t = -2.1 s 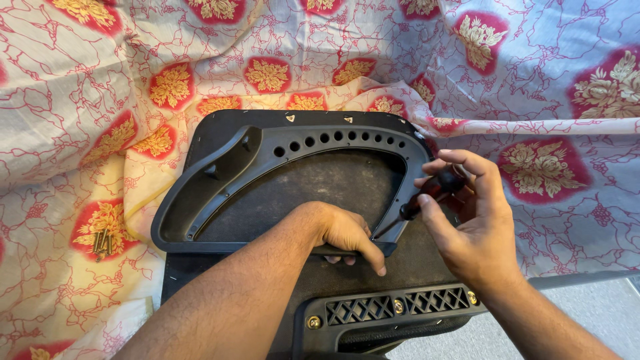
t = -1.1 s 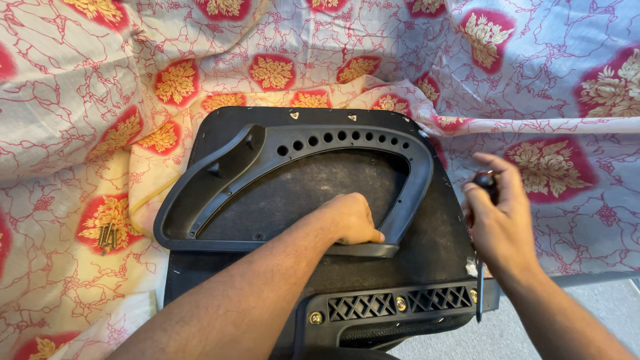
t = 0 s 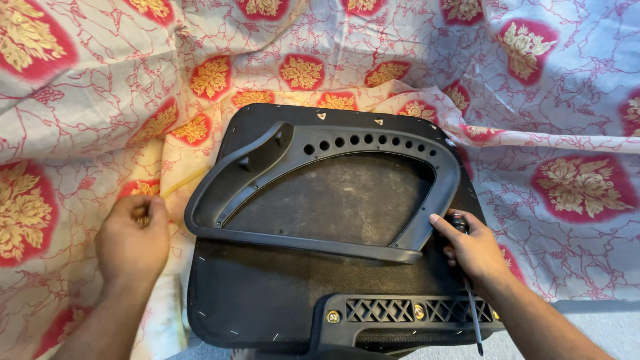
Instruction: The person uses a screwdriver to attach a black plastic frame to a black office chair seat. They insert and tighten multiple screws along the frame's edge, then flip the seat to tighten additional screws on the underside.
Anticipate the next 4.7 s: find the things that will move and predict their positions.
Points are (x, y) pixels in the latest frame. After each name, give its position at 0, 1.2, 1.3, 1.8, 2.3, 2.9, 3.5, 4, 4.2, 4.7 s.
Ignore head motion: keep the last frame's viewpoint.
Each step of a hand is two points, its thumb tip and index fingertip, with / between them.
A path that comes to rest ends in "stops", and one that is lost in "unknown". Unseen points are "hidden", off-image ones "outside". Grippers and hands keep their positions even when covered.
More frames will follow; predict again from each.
black plastic armrest frame with round holes: (318, 141) (323, 141) (322, 143) (326, 195) (372, 287) outside outside outside outside outside
black and red screwdriver: (465, 275) (463, 279) (464, 281) (486, 308) outside outside outside outside outside outside
left hand: (158, 196)/(148, 196) (232, 195)/(221, 184) (232, 198)/(221, 185) (244, 226)/(230, 223) (274, 291)/(267, 291) outside outside outside outside outside
right hand: (433, 219)/(437, 219) (421, 224)/(439, 218) (423, 224)/(440, 221) (447, 254)/(460, 254) (510, 329)/(512, 319) outside outside outside outside outside

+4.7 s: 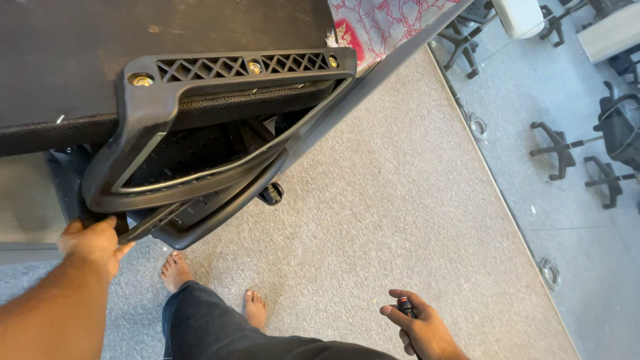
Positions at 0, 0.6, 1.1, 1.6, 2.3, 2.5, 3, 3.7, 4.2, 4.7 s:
black plastic armrest frame with round holes: (135, 226) (128, 220) outside outside hidden hidden hidden hidden hidden hidden
black and red screwdriver: (408, 316) (407, 323) (381, 302) (345, 253) outside outside outside outside outside outside
left hand: (113, 217)/(102, 211) (78, 207)/(85, 203) (101, 252)/(111, 253) (66, 143)/(80, 133) (151, 141)/(125, 74) (147, 131)/(118, 56) (120, 115)/(90, 26) (101, 153)/(84, 20) (89, 147)/(95, 28) (89, 150)/(98, 31)
right hand: (383, 309)/(391, 299) (381, 317)/(390, 306) (365, 296)/(372, 289) (339, 219)/(339, 212) outside outside outside outside outside unknown

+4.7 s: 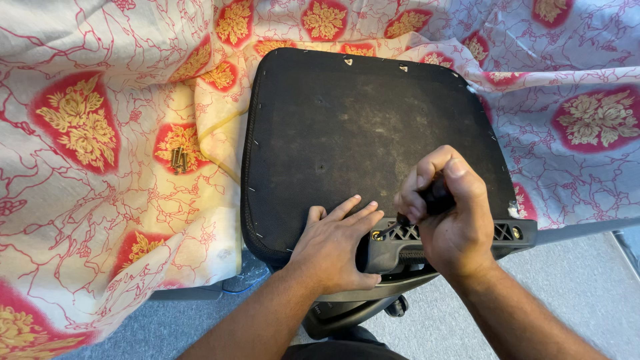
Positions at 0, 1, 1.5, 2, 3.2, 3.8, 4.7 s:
black and red screwdriver: (420, 207) (423, 215) (422, 217) (425, 215) (432, 207) (431, 217) (430, 205)
left hand: (371, 285)/(377, 216) (383, 286)/(374, 215) (390, 244)/(387, 237) (392, 247)/(385, 242) (398, 298)/(381, 213) (393, 290)/(379, 218) (382, 252)/(379, 240)
right hand: (458, 160)/(427, 186) (460, 150)/(446, 203) (469, 163)/(424, 198) (424, 213)/(450, 176) (441, 206)/(466, 170) (446, 208)/(463, 178) (438, 203)/(469, 165)

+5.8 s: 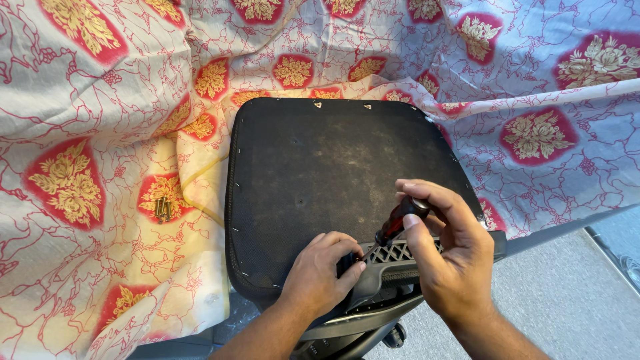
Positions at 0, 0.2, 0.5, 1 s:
left hand: (363, 268)/(360, 260) (363, 268)/(359, 261) (361, 269)/(357, 260) (376, 315)/(357, 236)

